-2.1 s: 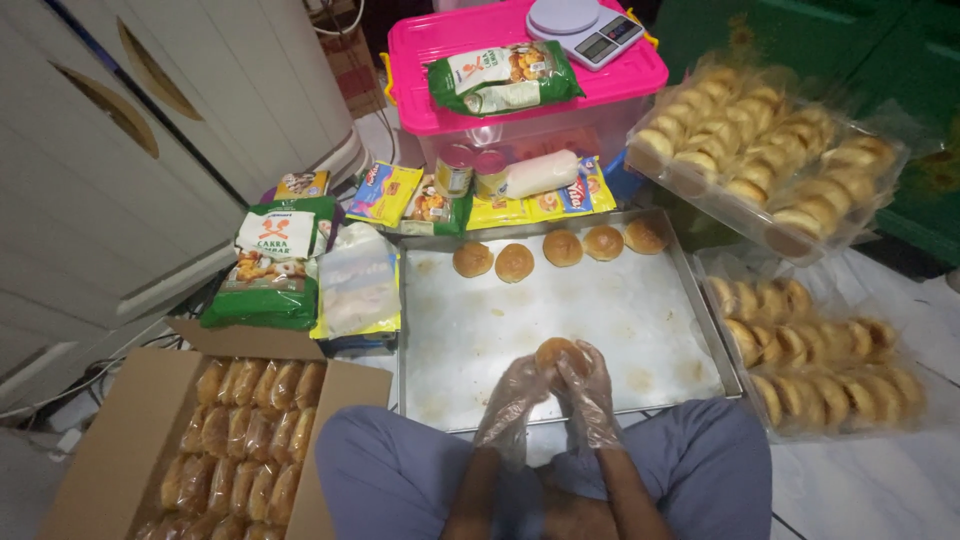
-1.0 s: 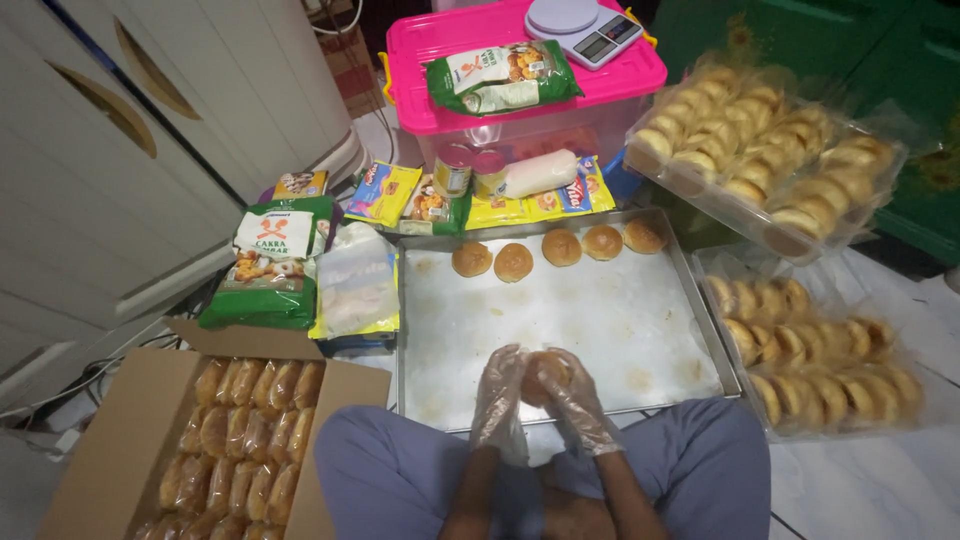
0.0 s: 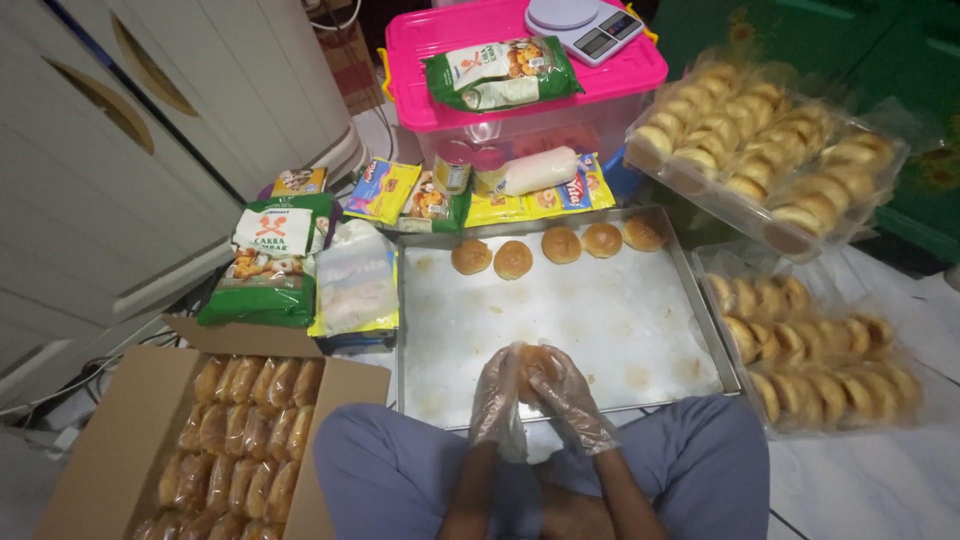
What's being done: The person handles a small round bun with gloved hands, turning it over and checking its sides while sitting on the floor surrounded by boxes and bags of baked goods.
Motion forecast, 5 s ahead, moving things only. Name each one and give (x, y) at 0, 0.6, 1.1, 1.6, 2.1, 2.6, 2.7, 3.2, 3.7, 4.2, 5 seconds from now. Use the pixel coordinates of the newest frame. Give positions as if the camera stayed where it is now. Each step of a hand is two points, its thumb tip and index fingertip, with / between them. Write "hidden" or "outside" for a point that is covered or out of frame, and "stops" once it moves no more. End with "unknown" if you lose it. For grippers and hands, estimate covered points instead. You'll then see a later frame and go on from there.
small round golden-brown bun: (537, 374) (540, 360) (548, 373) (540, 376) (558, 371) (554, 377) (550, 376) (554, 374) (541, 386) (554, 368) (546, 371)
left hand: (516, 350)/(530, 354) (527, 359)/(527, 348) (531, 361)/(526, 349) (520, 361)/(525, 352) (547, 378)/(549, 368) (551, 383)/(554, 376) (545, 386)/(542, 367) (539, 360)/(536, 355) (528, 365)/(522, 348) (549, 371)/(548, 363) (532, 364)/(523, 352)
right hand: (535, 379)/(541, 349) (546, 368)/(558, 345) (549, 366)/(557, 352) (540, 376)/(547, 351) (563, 358)/(570, 346) (574, 360)/(565, 353) (570, 360)/(562, 353) (543, 358)/(560, 341) (535, 379)/(543, 361) (557, 365)/(568, 347) (548, 370)/(557, 350)

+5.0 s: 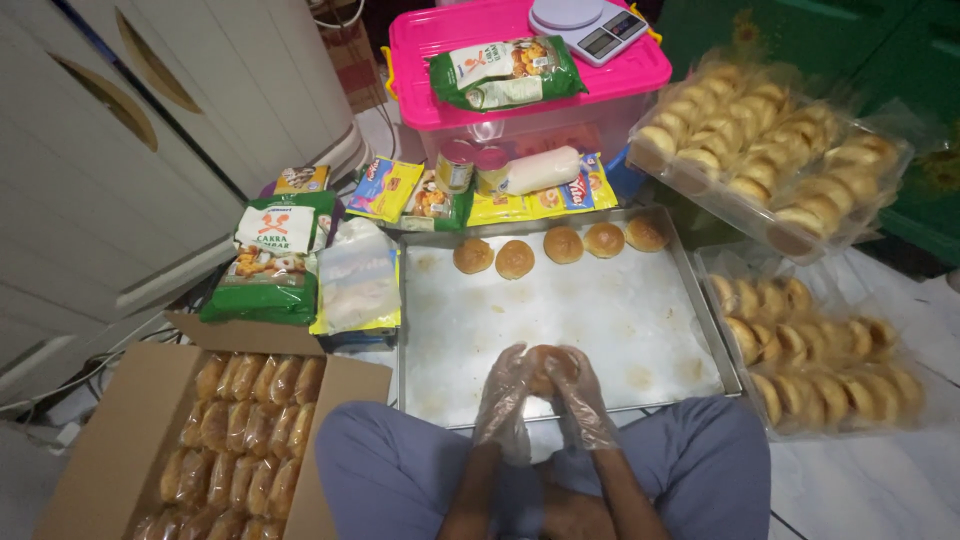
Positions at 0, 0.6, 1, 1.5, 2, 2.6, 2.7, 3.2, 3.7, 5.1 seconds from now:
left hand: (531, 363)/(523, 350) (534, 364)/(528, 348) (537, 373)/(534, 356) (525, 361)/(520, 346) (530, 359)/(519, 346) (525, 367)/(521, 350) (523, 366)/(519, 350) (531, 364)/(525, 349) (559, 369)/(545, 356) (532, 360)/(534, 354)
right hand: (547, 368)/(557, 349) (539, 362)/(549, 342) (549, 369)/(561, 344) (554, 364)/(555, 351) (531, 370)/(548, 348) (539, 373)/(549, 351) (535, 376)/(541, 353) (535, 378)/(552, 348) (550, 357)/(575, 340) (533, 371)/(548, 347)

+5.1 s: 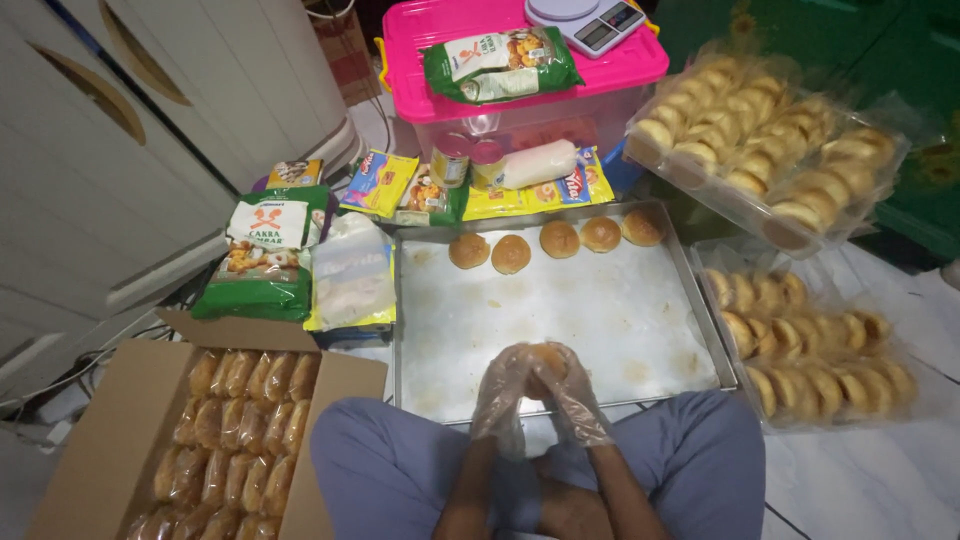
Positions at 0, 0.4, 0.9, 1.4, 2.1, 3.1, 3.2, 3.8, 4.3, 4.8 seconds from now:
left hand: (530, 355)/(532, 349) (544, 366)/(534, 347) (528, 350)/(527, 342) (524, 351)/(530, 347) (531, 352)/(530, 352) (540, 382)/(541, 364) (539, 361)/(542, 358) (533, 361)/(527, 351) (535, 370)/(528, 357) (537, 357)/(531, 348)
right hand: (531, 367)/(546, 343) (536, 359)/(557, 337) (525, 362)/(537, 344) (522, 370)/(533, 344) (515, 372)/(531, 341) (569, 359)/(563, 349) (553, 360)/(556, 347) (539, 361)/(555, 340) (545, 351)/(562, 337) (530, 356)/(551, 334)

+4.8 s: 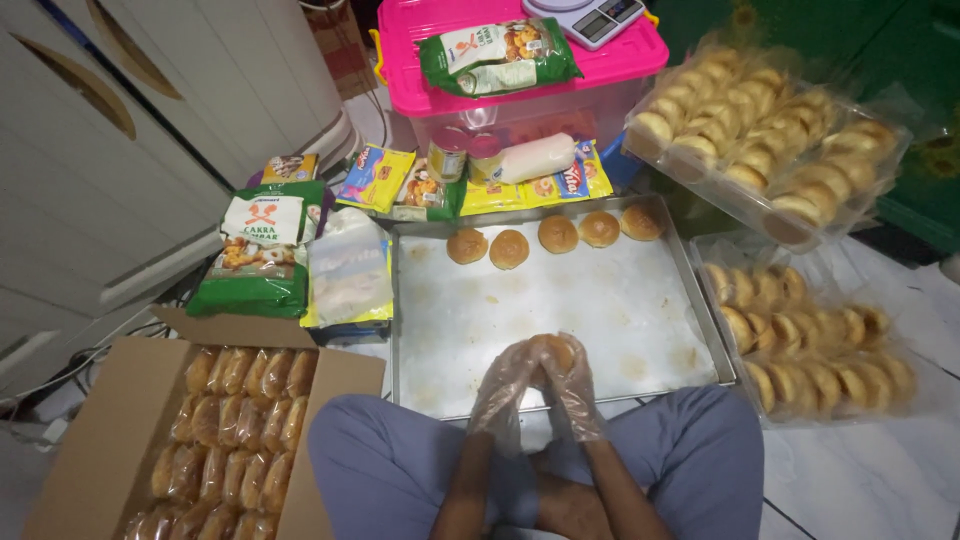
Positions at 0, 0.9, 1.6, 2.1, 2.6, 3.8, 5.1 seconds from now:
small round golden-brown bun: (549, 359) (537, 356) (544, 357) (524, 372) (538, 346) (535, 364) (541, 361)
left hand: (537, 349)/(531, 340) (522, 340)/(517, 332) (533, 375)/(520, 349) (527, 354)/(529, 342) (538, 351)/(533, 332) stops
right hand: (530, 348)/(552, 327) (537, 351)/(553, 332) (543, 349)/(559, 331) (505, 365)/(521, 337) (526, 347)/(550, 323) (538, 365)/(543, 338) (526, 348)/(544, 334)

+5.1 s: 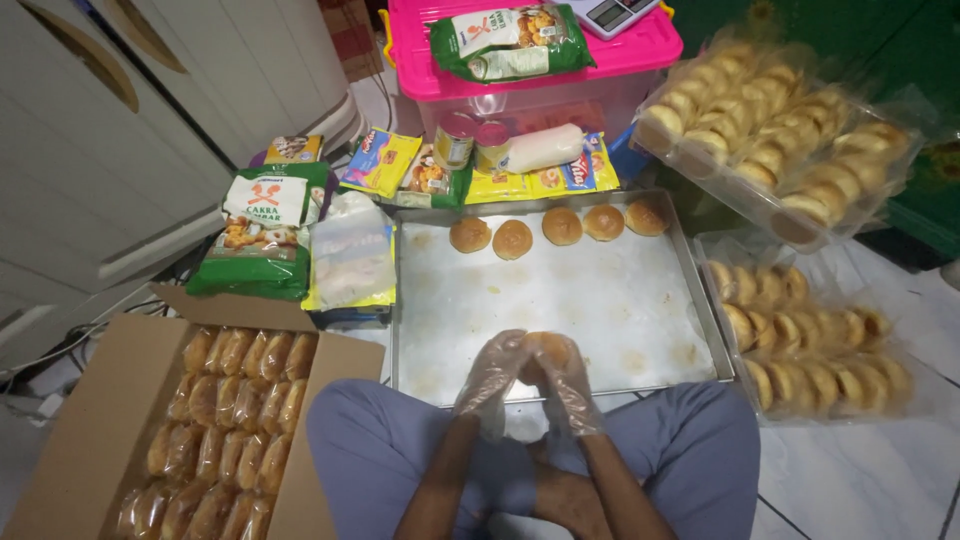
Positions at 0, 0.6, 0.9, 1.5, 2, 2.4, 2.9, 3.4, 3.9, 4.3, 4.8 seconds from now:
small round golden-brown bun: (545, 357) (533, 360) (544, 353) (544, 350) (526, 368) (528, 365) (542, 355) (541, 356) (533, 354) (528, 368) (526, 371)
left hand: (537, 341)/(531, 332) (524, 335)/(516, 325) (534, 342)/(529, 336) (534, 347)/(528, 336) (523, 339)/(526, 336) (518, 343)/(513, 326) (537, 355)/(528, 339) (535, 352)/(527, 337) (534, 345)/(528, 334) (527, 347)/(527, 342) (522, 341)/(516, 328)
right hand: (529, 343)/(547, 329) (524, 344)/(539, 329) (539, 341)/(552, 324) (545, 337)/(562, 324) (502, 355)/(516, 330) (509, 358)/(524, 332) (551, 335)/(557, 330) (538, 342)/(554, 325) (533, 344)/(548, 325) (521, 349)/(532, 332) (523, 352)/(528, 340)

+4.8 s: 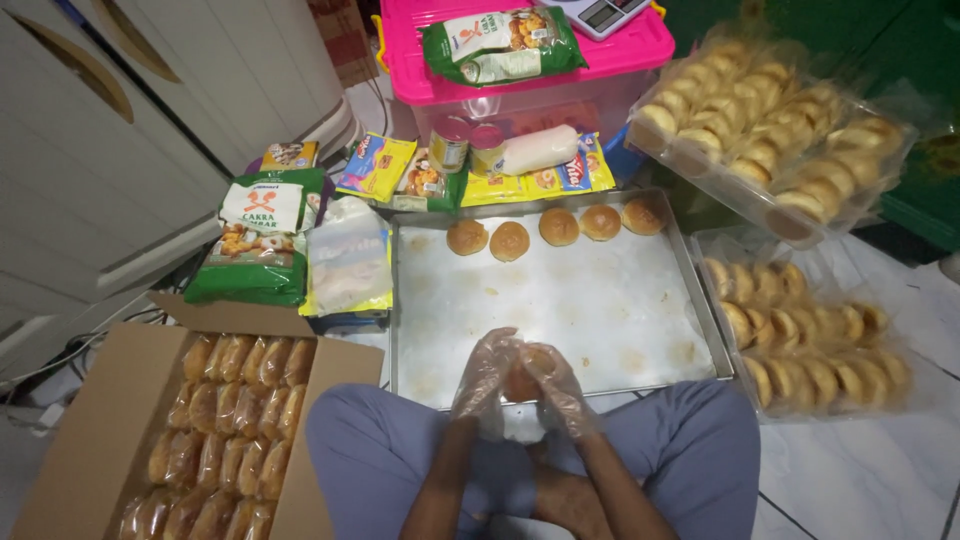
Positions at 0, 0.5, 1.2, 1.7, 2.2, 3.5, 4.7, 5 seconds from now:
small round golden-brown bun: (525, 372) (528, 361) (530, 359) (530, 358) (545, 352) (542, 349) stops
left hand: (520, 342)/(515, 329) (517, 336)/(514, 331) (527, 340)/(533, 332) (529, 340)/(518, 330) (537, 373)/(524, 336) (540, 363)/(535, 336) (524, 338)/(525, 331) (513, 353)/(516, 346)
right hand: (521, 353)/(527, 341) (530, 347)/(541, 333) (533, 341)/(544, 327) (525, 343)/(538, 329) (544, 344)/(559, 326) (533, 359)/(563, 324) (524, 354)/(537, 332) (563, 339)/(559, 320)

